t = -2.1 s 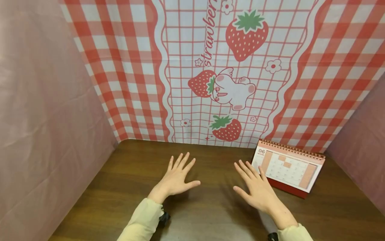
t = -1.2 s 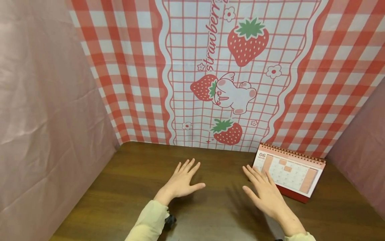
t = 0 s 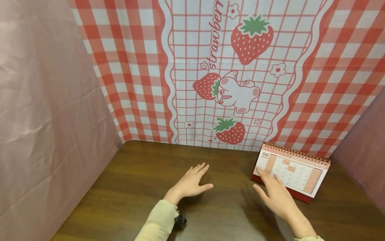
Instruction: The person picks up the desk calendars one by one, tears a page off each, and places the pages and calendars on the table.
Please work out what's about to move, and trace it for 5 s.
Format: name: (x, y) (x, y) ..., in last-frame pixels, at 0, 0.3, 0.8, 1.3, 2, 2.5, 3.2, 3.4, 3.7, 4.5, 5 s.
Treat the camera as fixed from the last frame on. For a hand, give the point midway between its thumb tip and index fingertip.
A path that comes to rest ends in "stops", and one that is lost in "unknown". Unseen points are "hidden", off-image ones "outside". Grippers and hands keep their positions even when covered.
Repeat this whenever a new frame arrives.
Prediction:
right hand: (257, 176) (262, 176) (266, 177) (273, 177) (281, 177) (284, 179) (292, 182) (296, 183) (302, 183) (314, 186) (320, 187)

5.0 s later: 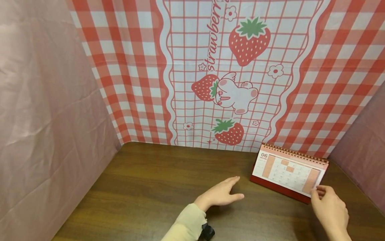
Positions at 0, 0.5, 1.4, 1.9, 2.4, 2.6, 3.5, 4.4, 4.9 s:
left hand: (245, 185) (247, 181) (249, 180) (250, 178) (255, 179) (256, 178) (260, 174) (258, 175) (255, 174)

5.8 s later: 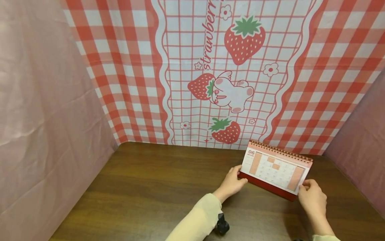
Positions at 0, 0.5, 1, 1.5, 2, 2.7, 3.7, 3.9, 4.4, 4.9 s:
pink spiral desk calendar with red base: (276, 170) (272, 170) (267, 169) (264, 169) (260, 169) (256, 168) (249, 168) (249, 168) (247, 168) (245, 168)
left hand: (247, 171) (243, 170) (239, 169) (236, 169) (230, 169) (226, 168) (222, 169) (222, 170) stops
right hand: (305, 183) (300, 183) (294, 183) (291, 182) (288, 182) (284, 179) (277, 179) (276, 178) (275, 178) (273, 176)

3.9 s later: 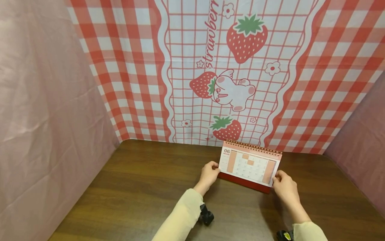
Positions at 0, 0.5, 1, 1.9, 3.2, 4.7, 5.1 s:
pink spiral desk calendar with red base: (250, 167) (248, 166) (246, 166) (241, 165) (233, 166) (224, 167) (222, 167)
left hand: (223, 168) (222, 168) (220, 169) (216, 170) (210, 173) (202, 174) (200, 174)
right hand: (277, 176) (276, 176) (273, 175) (270, 174) (263, 172) (254, 172) (251, 172)

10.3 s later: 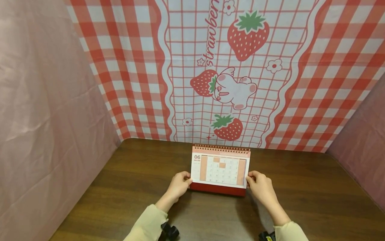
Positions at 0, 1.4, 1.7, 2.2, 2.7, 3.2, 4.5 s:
right hand: (250, 176) (252, 175) (252, 173) (252, 173) (252, 173) (252, 170) (233, 171)

